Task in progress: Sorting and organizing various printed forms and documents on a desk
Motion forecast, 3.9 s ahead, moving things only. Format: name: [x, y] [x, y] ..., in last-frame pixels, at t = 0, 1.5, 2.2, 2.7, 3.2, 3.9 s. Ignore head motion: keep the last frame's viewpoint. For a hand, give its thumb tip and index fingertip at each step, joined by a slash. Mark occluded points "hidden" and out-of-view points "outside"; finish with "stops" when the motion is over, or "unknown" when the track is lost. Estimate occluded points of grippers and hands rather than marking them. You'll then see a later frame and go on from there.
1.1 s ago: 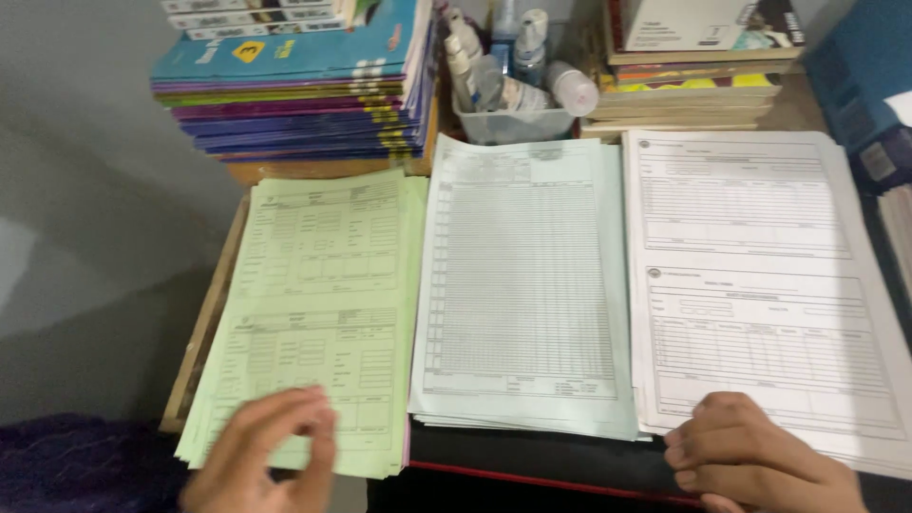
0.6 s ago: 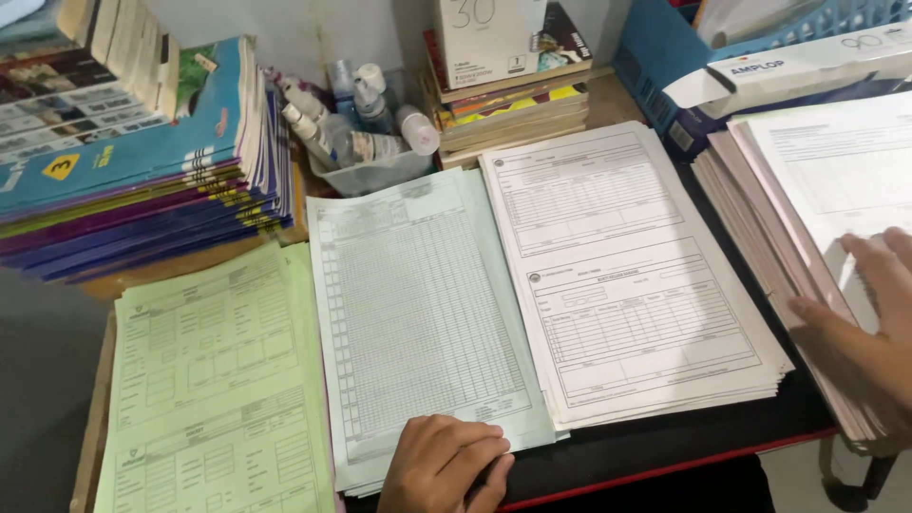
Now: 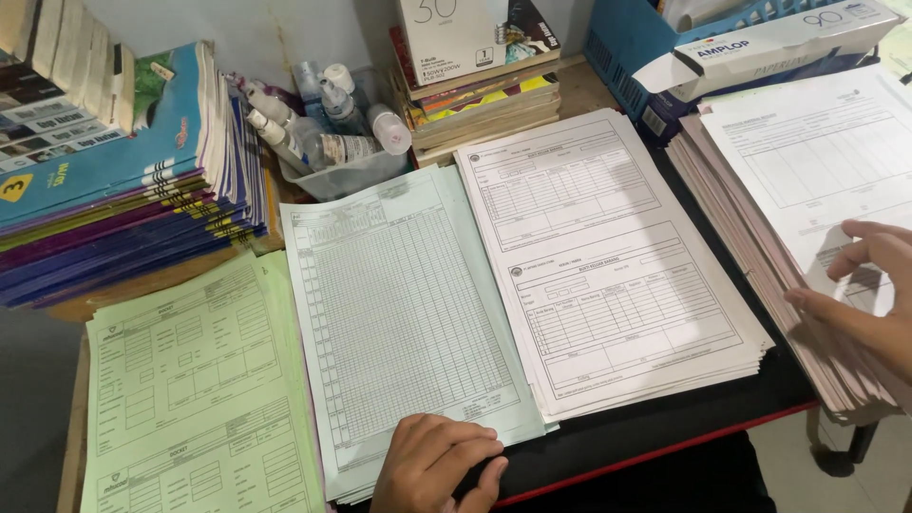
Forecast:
white printed form sheet: [848, 214] [843, 276] [475, 382] [446, 375] [522, 316] [607, 251]
left hand: [503, 457]/[497, 451] [508, 457]/[503, 452] [451, 476]/[441, 454] [458, 455]/[402, 433] [488, 442]/[468, 410] [491, 445]/[472, 414]
right hand: [804, 286]/[840, 281] [896, 343]/[885, 316] outside/[490, 498] [609, 489]/[576, 423] unknown

